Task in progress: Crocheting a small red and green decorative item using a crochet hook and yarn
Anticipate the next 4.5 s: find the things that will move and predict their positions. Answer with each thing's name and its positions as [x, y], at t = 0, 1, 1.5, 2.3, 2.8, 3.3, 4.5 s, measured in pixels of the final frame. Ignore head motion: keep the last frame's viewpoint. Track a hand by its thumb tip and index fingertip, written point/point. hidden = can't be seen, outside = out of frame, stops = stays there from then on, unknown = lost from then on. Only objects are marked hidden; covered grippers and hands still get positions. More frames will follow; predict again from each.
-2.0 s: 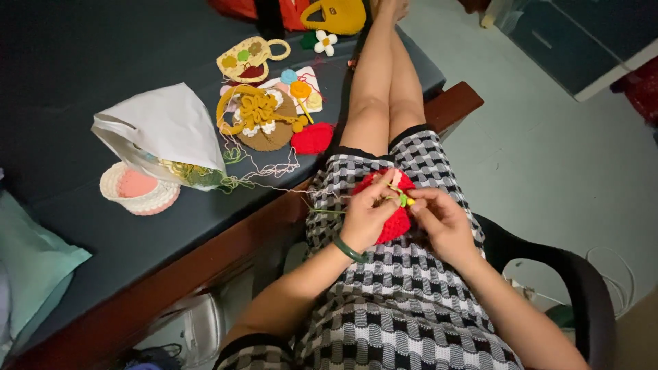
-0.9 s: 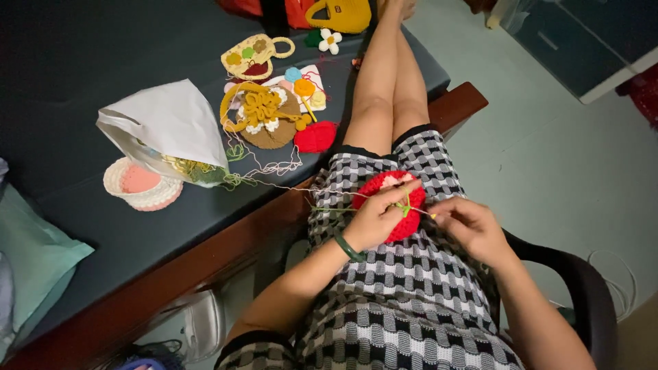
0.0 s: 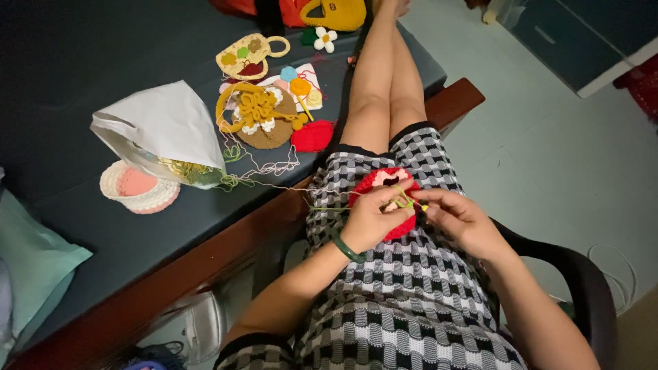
left hand: [413, 215]/[413, 184] [410, 207]/[412, 189] [404, 207]/[411, 195] [401, 207]/[404, 180] [399, 204]/[405, 191] [399, 204]/[404, 185] [399, 204]/[396, 176]
right hand: [427, 214]/[412, 194] [428, 215]/[414, 202] [426, 212]/[412, 203] [432, 212]/[419, 189] [443, 211]/[422, 199] [448, 216]/[418, 207] [440, 215]/[418, 198]

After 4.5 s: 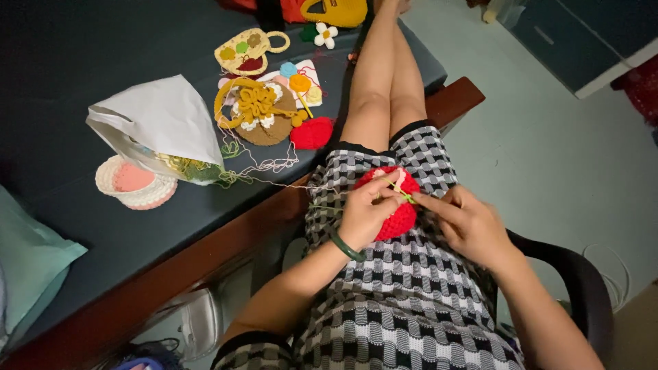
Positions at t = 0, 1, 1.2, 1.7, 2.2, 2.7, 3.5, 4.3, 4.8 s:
yellow-handled crochet hook: [426, 200] [423, 205] [423, 205] [420, 199] [429, 202] [432, 205] [426, 208] [424, 200] [435, 211]
left hand: [400, 203]/[398, 175] [411, 209]/[411, 189] [412, 202]/[414, 190] [403, 199]/[399, 172] [404, 200]/[403, 176] [405, 200]/[408, 183] [408, 203]/[414, 193] [400, 202]/[396, 168] [399, 216]/[417, 178]
right hand: [441, 214]/[420, 197] [430, 210]/[414, 195] [427, 210]/[413, 197] [420, 203]/[417, 192] [437, 207]/[427, 202] [436, 208]/[428, 203] [431, 212]/[415, 198] [427, 208]/[419, 199] [444, 213]/[433, 212]

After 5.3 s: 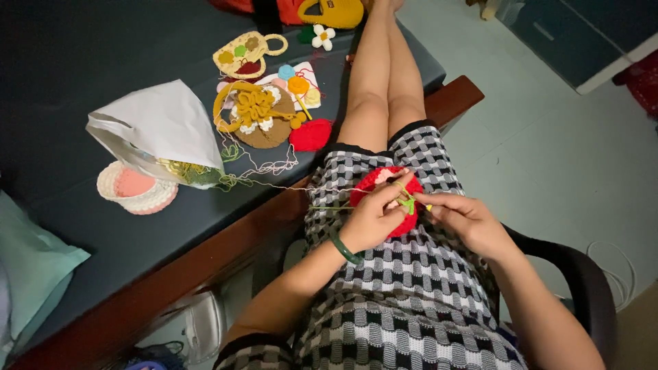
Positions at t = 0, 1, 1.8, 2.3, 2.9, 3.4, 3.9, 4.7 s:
yellow-handled crochet hook: [429, 207] [433, 202] [428, 202] [424, 201] [416, 202] [425, 200] [425, 207] [420, 206]
left hand: [402, 211]/[412, 174] [400, 203]/[407, 176] [396, 201]/[403, 176] [398, 200]/[403, 182] [399, 200]/[395, 173] [403, 200]/[400, 169] [408, 206]/[407, 180] [407, 208]/[407, 189]
right hand: [434, 211]/[417, 199] [447, 209]/[421, 201] [443, 217]/[416, 202] [440, 216]/[414, 201] [420, 209]/[411, 194] [444, 210]/[419, 196] [433, 213]/[419, 200] [423, 210]/[409, 197]

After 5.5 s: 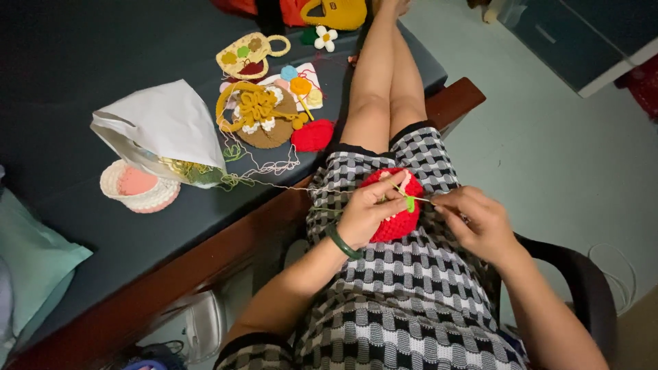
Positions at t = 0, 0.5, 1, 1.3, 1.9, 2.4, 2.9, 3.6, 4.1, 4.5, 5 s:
yellow-handled crochet hook: [434, 203] [430, 211] [430, 209] [431, 205] [429, 212] [424, 211] [425, 203] [439, 217] [433, 207] [434, 212] [428, 211]
left hand: [406, 208]/[401, 176] [410, 207]/[410, 178] [409, 205]/[409, 179] [406, 206]/[407, 174] [410, 211]/[413, 182] [406, 208]/[414, 194] [399, 204]/[391, 168] [401, 222]/[417, 181] [400, 209]/[409, 171] [406, 212]/[418, 177] [404, 209]/[420, 180]
right hand: [437, 208]/[431, 203] [437, 214]/[416, 195] [434, 214]/[418, 201] [439, 211]/[425, 201] [437, 214]/[413, 198] [429, 217]/[410, 203] [426, 209]/[421, 199] [445, 216]/[434, 217] [441, 213]/[434, 209] [441, 216]/[422, 202] [441, 216]/[420, 202]

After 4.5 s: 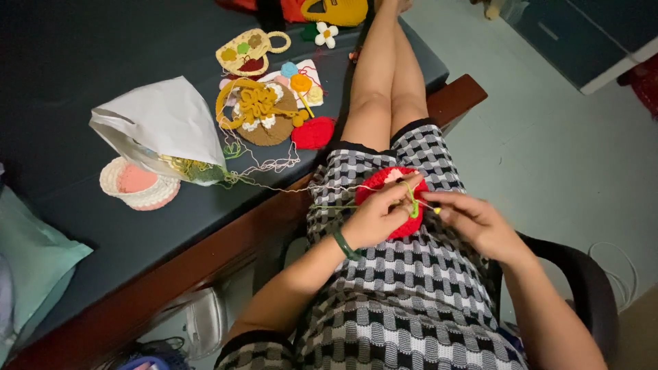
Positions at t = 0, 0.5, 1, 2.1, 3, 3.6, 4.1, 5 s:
yellow-handled crochet hook: [437, 210] [431, 209] [436, 200] [433, 203] [428, 197] [429, 200] [434, 202] [429, 207]
left hand: [409, 210]/[421, 174] [406, 206]/[423, 177] [406, 203]/[407, 165] [402, 207]/[413, 187] [404, 200]/[399, 167] [406, 201]/[402, 165] [404, 201]/[407, 171] [407, 208]/[417, 186]
right hand: [443, 214]/[425, 200] [444, 214]/[423, 199] [441, 205]/[428, 190] [456, 216]/[424, 206] [441, 214]/[420, 198] [444, 209]/[424, 199] [452, 215]/[424, 199] [432, 211]/[420, 200]

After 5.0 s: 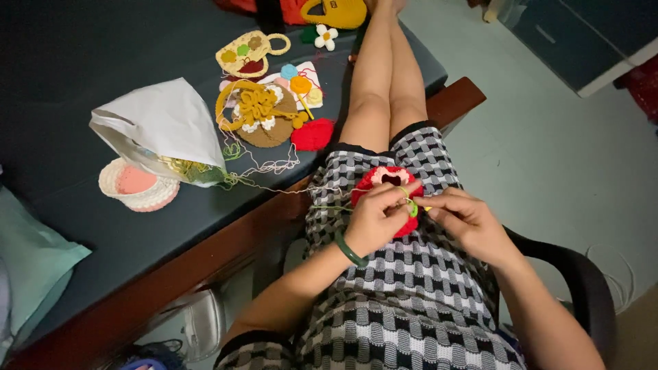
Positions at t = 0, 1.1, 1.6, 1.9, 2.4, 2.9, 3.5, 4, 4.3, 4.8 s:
yellow-handled crochet hook: [428, 209] [431, 209] [429, 209] [418, 204] [432, 200] [442, 213] [426, 207] [437, 200] [445, 207] [442, 208]
left hand: [406, 210]/[416, 187] [411, 208]/[414, 177] [411, 208]/[417, 179] [408, 203]/[412, 178] [405, 207]/[407, 175] [407, 212]/[420, 183] stops
right hand: [431, 213]/[419, 202] [437, 213]/[417, 196] [432, 212]/[415, 198] [422, 206]/[416, 191] [445, 208]/[434, 202] [450, 216]/[438, 212] [430, 213]/[416, 194] [448, 212]/[431, 202] [461, 219]/[431, 210] [462, 216]/[427, 205]

